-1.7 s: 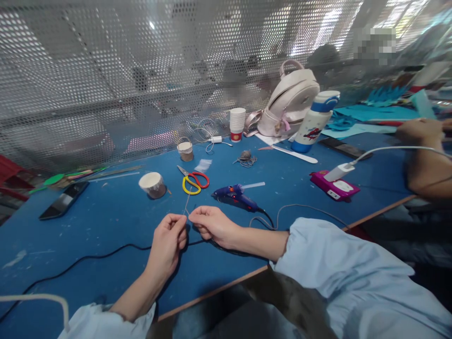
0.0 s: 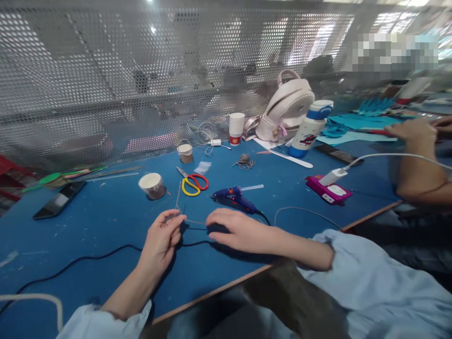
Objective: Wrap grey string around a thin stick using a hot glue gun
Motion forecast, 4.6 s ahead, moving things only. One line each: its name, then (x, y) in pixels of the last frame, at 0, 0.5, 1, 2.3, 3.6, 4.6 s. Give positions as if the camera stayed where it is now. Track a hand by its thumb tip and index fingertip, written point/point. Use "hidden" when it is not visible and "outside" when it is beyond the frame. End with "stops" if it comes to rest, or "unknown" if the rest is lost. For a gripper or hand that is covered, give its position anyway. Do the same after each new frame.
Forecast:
blue hot glue gun: (232, 198) (229, 197) (211, 207) (213, 208) (213, 213) (212, 208)
thin stick: (177, 202) (178, 203) (184, 206) stops
grey string: (275, 217) (242, 236) (235, 235) stops
left hand: (187, 216)/(177, 212) (187, 214)/(179, 213) (191, 215)/(183, 215) (193, 217)/(186, 218) stops
right hand: (211, 237)/(207, 232) (231, 206)/(232, 205) (209, 215)/(218, 215) (210, 216)/(221, 216) (211, 222)/(221, 221) (210, 216)/(218, 216)

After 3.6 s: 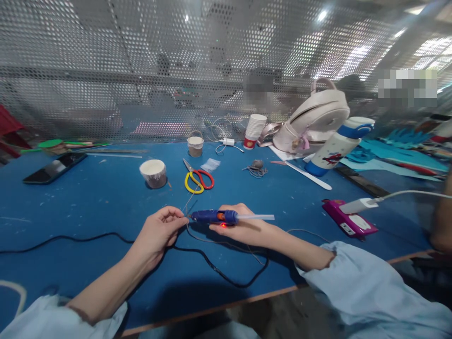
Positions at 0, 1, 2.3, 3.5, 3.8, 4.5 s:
blue hot glue gun: (215, 218) (215, 211) (216, 216) (232, 200) stops
grey string: (237, 248) (238, 248) (239, 250) (239, 248) (287, 236) (286, 237)
right hand: (210, 227)/(221, 227) (211, 220)/(220, 221) (211, 225)/(223, 226) (252, 218)/(266, 226) (193, 220)/(194, 218) (180, 217)/(184, 214)

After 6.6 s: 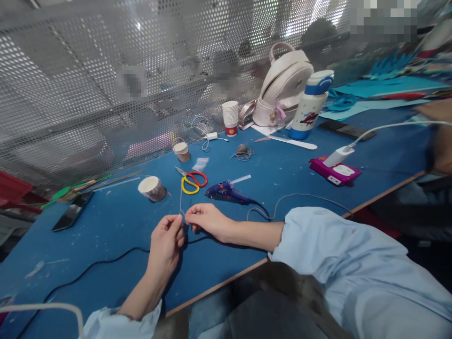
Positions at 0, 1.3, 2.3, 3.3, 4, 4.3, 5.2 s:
blue hot glue gun: (225, 190) (225, 190) (214, 204) (215, 209) (215, 211) (216, 208) (216, 212)
thin stick: (180, 202) (170, 199) (185, 205) (189, 207) stops
grey string: (275, 205) (273, 211) (236, 230) stops
left hand: (186, 215)/(181, 221) (180, 213)/(174, 214) (190, 215)/(187, 217) (194, 216)/(190, 219) stops
right hand: (186, 220)/(187, 220) (193, 232)/(192, 232) (212, 214)/(221, 212) (213, 218)/(223, 216) stops

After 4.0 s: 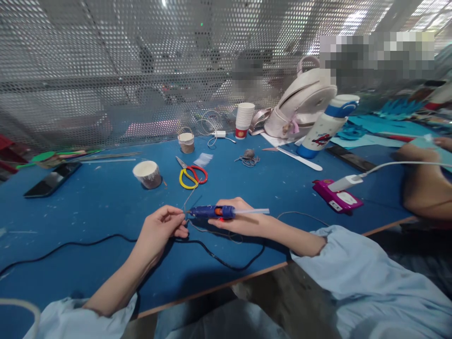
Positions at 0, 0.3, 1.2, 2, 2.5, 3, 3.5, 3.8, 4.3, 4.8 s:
blue hot glue gun: (213, 212) (214, 209) (214, 213) (214, 210) (215, 212) (226, 189) (229, 192) stops
thin stick: (186, 202) (186, 203) (186, 203) (186, 203) (184, 202) (177, 199) stops
grey string: (230, 238) (231, 238) (231, 239) (231, 238) (231, 238) (231, 235) (231, 241) (228, 249) stops
right hand: (209, 221)/(221, 220) (209, 219)/(219, 217) (209, 222)/(221, 220) (209, 220)/(221, 218) (211, 222)/(224, 220) (228, 198)/(233, 199) (185, 218)/(187, 214) (177, 215)/(180, 213) (182, 213)/(184, 215) (181, 214)/(184, 217)

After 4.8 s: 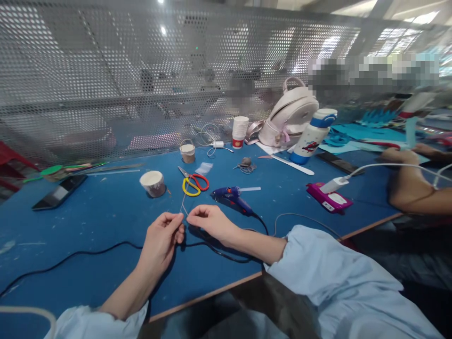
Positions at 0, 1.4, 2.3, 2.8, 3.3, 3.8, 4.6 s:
blue hot glue gun: (230, 196) (230, 196) (230, 196) (230, 196) (230, 196) (228, 196) (216, 199)
thin stick: (183, 203) (182, 204) (180, 205) (175, 202) (171, 200) (177, 199) (190, 200)
grey string: (230, 251) (231, 253) (230, 253) (230, 253) (274, 226) (230, 244) (230, 243)
left hand: (187, 214)/(180, 221) (183, 214)/(177, 221) (183, 213)/(180, 220) (181, 212)/(177, 215) (178, 210)/(173, 212) (181, 206)/(177, 207) (192, 205)/(189, 208)
right hand: (187, 219)/(189, 222) (186, 224)/(188, 225) (186, 225)/(187, 226) (186, 225)/(186, 229) (198, 235)/(197, 234) (228, 207)/(233, 206) (212, 208)/(215, 212)

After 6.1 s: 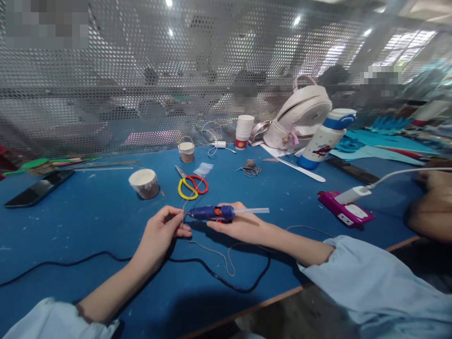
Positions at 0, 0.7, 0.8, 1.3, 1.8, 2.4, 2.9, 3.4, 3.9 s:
blue hot glue gun: (213, 214) (213, 214) (213, 214) (213, 211) (212, 212) (218, 205) (226, 200) stops
right hand: (208, 222)/(214, 224) (209, 224)/(215, 227) (208, 223)/(215, 226) (208, 220)/(214, 223) (208, 223)/(215, 225) (213, 215)/(218, 222) (239, 214)/(248, 212) (181, 224)/(181, 223) (180, 224)/(182, 227)

